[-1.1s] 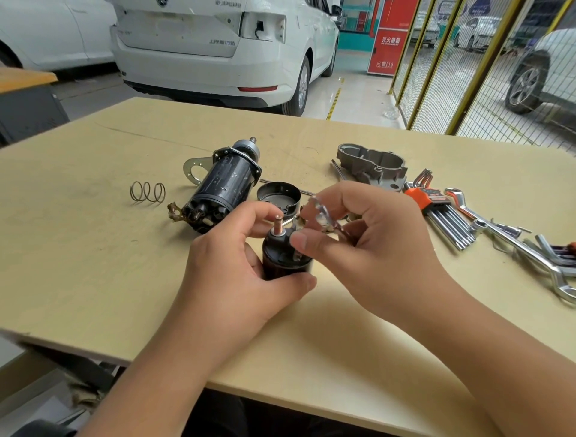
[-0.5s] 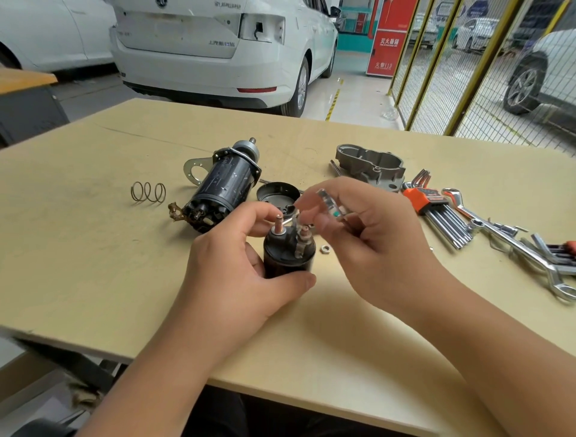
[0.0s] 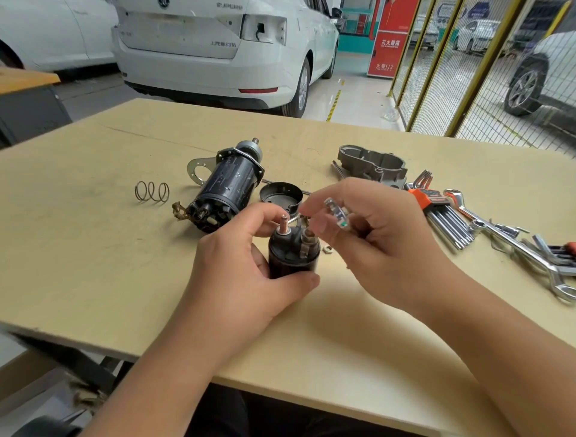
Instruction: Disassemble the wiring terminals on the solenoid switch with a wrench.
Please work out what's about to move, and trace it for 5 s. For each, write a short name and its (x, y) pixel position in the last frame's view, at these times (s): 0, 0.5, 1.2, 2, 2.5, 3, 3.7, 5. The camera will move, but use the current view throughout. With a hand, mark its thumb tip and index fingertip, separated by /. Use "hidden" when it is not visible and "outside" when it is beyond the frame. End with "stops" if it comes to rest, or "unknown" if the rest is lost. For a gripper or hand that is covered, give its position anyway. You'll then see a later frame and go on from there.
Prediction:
small silver wrench: (337, 214) (344, 221) (343, 220) (338, 220) (348, 217) (345, 220) (331, 224) (345, 227)
right hand: (315, 223)/(307, 212) (305, 226)/(315, 209) (300, 239)/(313, 216) (311, 231)/(310, 224) (317, 225)/(311, 222) (314, 235)/(310, 222) (300, 239)/(304, 220) (310, 236)/(303, 209)

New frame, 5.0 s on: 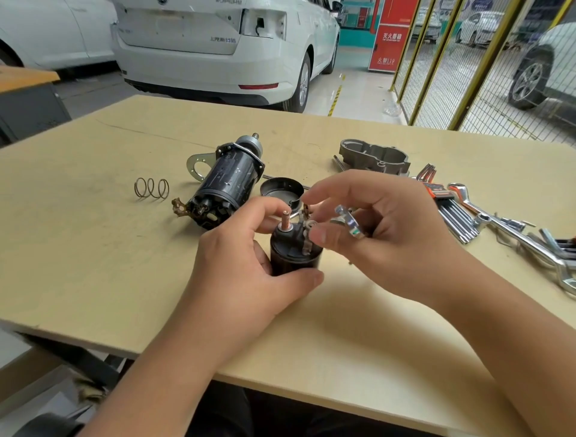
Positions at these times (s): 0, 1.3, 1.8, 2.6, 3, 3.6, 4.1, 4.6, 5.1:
black cylindrical solenoid switch: (295, 249) (296, 249) (296, 249) (295, 248) (292, 249) (286, 236) (293, 237) (308, 255) (265, 240)
small silver wrench: (347, 222) (345, 223) (346, 222) (337, 231) (339, 228) (339, 220) (354, 209) (362, 197) (333, 222)
terminal hex nut: (309, 225) (310, 225) (311, 222) hidden hidden hidden (328, 244) stops
left hand: (323, 280)/(297, 214) (324, 280)/(298, 218) (324, 281)/(299, 219) (319, 279)/(301, 223) (322, 280)/(300, 223) (317, 261)/(293, 208) (314, 273)/(301, 207) (316, 272)/(302, 205) (255, 202)/(295, 219)
right hand: (311, 231)/(305, 203) (313, 230)/(303, 212) (315, 231)/(304, 211) (331, 243)/(347, 248) (325, 236)/(351, 244) (304, 249)/(301, 205) (318, 219)/(312, 221) (325, 201)/(327, 214) (308, 228)/(324, 238)

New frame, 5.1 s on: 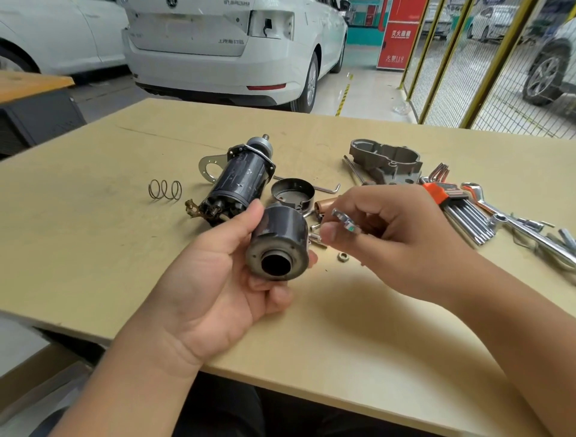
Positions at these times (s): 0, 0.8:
black cylindrical solenoid switch: (279, 241) (235, 239)
small silver wrench: (347, 223) (361, 225)
left hand: (269, 203)/(308, 220) (254, 265)/(244, 208)
right hand: (322, 229)/(337, 239) (349, 236)/(376, 236)

